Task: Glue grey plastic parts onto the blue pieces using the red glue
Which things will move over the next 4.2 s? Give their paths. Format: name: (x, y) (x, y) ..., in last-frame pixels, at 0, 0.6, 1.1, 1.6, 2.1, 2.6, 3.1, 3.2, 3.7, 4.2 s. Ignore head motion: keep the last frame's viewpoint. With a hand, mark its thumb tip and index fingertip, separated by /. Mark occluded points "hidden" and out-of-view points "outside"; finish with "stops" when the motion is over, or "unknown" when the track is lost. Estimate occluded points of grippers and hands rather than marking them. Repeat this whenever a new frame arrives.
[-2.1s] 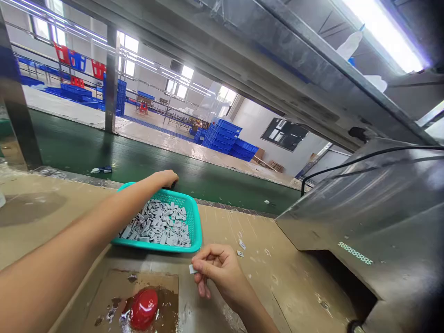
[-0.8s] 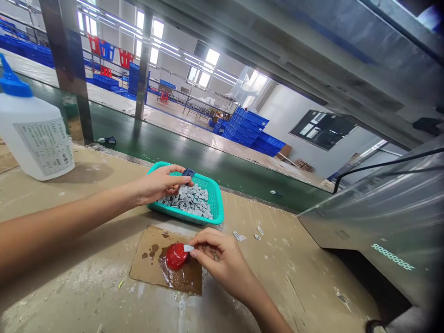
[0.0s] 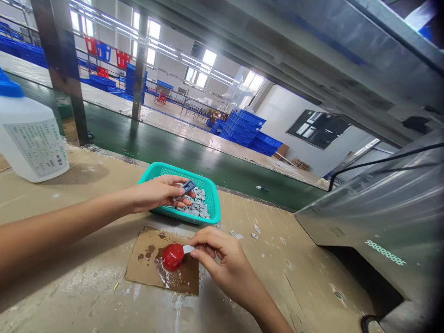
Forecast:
dark blue plastic piece: (188, 187) (203, 205) (185, 184) (191, 183) (185, 193) (170, 163) (146, 143) (144, 138) (145, 144) (138, 145)
dark blue plastic piece: (262, 189) (262, 189) (262, 189) (262, 189) (262, 189) (262, 189) (262, 189) (262, 189) (262, 189) (213, 154)
small grey plastic part: (188, 249) (213, 220) (198, 189) (194, 192) (190, 194) hidden hidden hidden hidden hidden
left hand: (189, 192)/(195, 185) (203, 200)/(212, 198) (194, 200)/(191, 199) (199, 192)/(199, 196) (195, 193)/(207, 191) (186, 173)/(189, 175) (180, 166)/(177, 165) (179, 163)/(175, 163) (150, 156)/(155, 148) (215, 163)/(216, 162)
right hand: (193, 249)/(187, 248) (217, 223)/(215, 220) (200, 192)/(198, 190) (200, 196)/(191, 194) (201, 199)/(209, 166) (203, 208)/(189, 206) (209, 202)/(194, 200) (211, 200)/(196, 198) (231, 216)/(233, 217) (232, 217)/(230, 218)

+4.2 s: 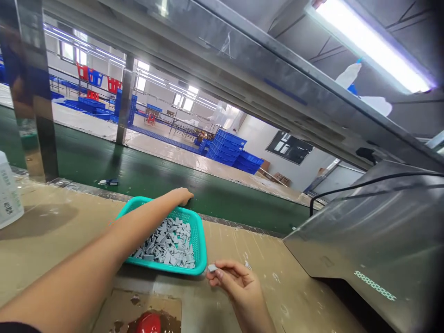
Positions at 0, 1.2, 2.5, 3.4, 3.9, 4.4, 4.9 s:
dark blue plastic piece: (189, 199) hidden hidden hidden (137, 320) (158, 329) (161, 328)
small grey plastic part: (212, 268) (160, 327) (156, 320) (173, 312) (194, 286) (180, 300) (180, 287)
left hand: (199, 191)/(200, 190) (156, 241)/(163, 221) (160, 241)/(162, 229) (167, 243)/(158, 256) (170, 284)/(164, 275) (177, 312)/(161, 307) (187, 298)/(177, 293)
right hand: (214, 267)/(213, 265) (168, 328)/(155, 325) (169, 321)/(158, 329) (179, 317)/(171, 327) (199, 298)/(196, 286) (187, 305)/(179, 302) (186, 319)/(176, 299)

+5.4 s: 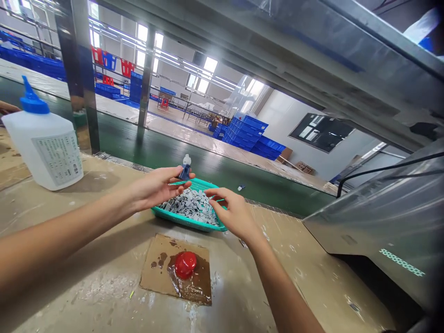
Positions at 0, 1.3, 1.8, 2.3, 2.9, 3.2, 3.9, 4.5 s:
dark blue plastic piece: (185, 170) (166, 151) (158, 149) (158, 149) (158, 149) (158, 149) (158, 149) hidden
dark blue plastic piece: (241, 188) (241, 188) (241, 188) (216, 188) (189, 188) (192, 201) (191, 203) (196, 211)
small grey plastic part: hidden (251, 228) (239, 235) (232, 238) (223, 243) (200, 256) (196, 256) (211, 250)
left hand: (184, 170)/(190, 173) (163, 154)/(169, 156) (186, 160)/(185, 156) (209, 160)/(208, 161) (189, 190)/(191, 191) (192, 209)/(194, 206) (190, 212)/(192, 204) (192, 215)/(200, 207)
right hand: (211, 200)/(202, 194) (241, 223)/(240, 223) (243, 229)/(236, 232) unknown

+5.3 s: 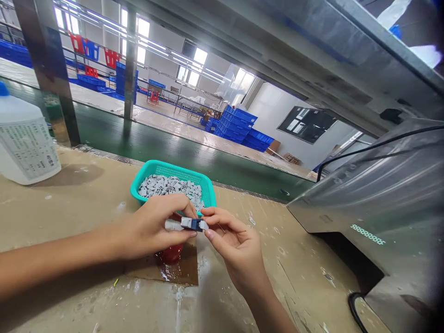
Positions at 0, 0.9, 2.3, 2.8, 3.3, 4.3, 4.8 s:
dark blue plastic piece: (193, 224) (166, 183) (161, 193) (162, 198) (166, 203) (161, 191) (171, 193)
small grey plastic part: (203, 225) hidden hidden (175, 195) (180, 201) (180, 240) (175, 238)
left hand: (195, 233)/(192, 228) (171, 175)/(178, 177) (173, 178)/(181, 191) (176, 177)/(176, 189) (181, 180)/(190, 187) (171, 171)/(169, 187) (173, 193)/(179, 189)
right hand: (206, 229)/(207, 224) (214, 221)/(226, 192) (192, 188)/(186, 181) (170, 197)/(166, 181) (176, 205)/(178, 184) (183, 241)/(176, 239) (182, 238)/(174, 241)

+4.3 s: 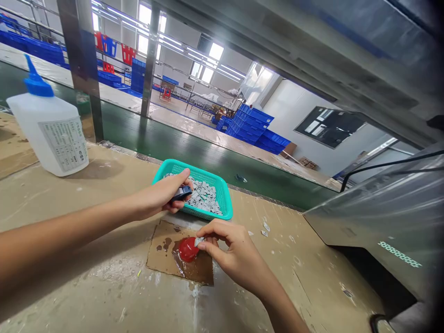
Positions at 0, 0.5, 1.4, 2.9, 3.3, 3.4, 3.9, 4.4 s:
dark blue plastic piece: (182, 192) (192, 195) (206, 215) (153, 131) stops
dark blue plastic piece: (241, 179) (241, 179) (241, 179) (241, 179) (211, 141) (220, 131) (201, 205) (197, 209)
small grey plastic part: (199, 241) (194, 239) (219, 208) hidden hidden hidden hidden hidden
small grey plastic part: hidden hidden hidden hidden (220, 197) (229, 196) (219, 216) hidden
left hand: (194, 173)/(191, 188) (194, 195)/(200, 192) (206, 220)/(212, 224) (174, 149)/(175, 135) (208, 155)/(208, 156) (208, 149)/(210, 151) (222, 212)/(215, 217) (218, 223)/(213, 219)
right hand: (201, 242)/(195, 240) (201, 239)/(194, 242) (218, 210)/(220, 203) (215, 201)/(205, 199) (222, 196)/(218, 196) (228, 195)/(226, 194) (218, 220)/(219, 219) (223, 230)/(212, 233)

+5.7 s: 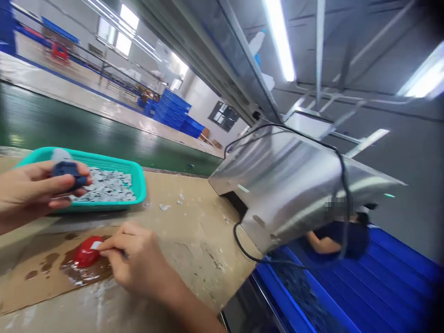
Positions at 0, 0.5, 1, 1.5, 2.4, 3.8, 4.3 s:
dark blue plastic piece: hidden hidden hidden (71, 181) (90, 195) (92, 190) (81, 167)
small grey plastic part: (96, 245) (96, 244) (97, 243) (97, 241) (105, 184) (96, 184) hidden

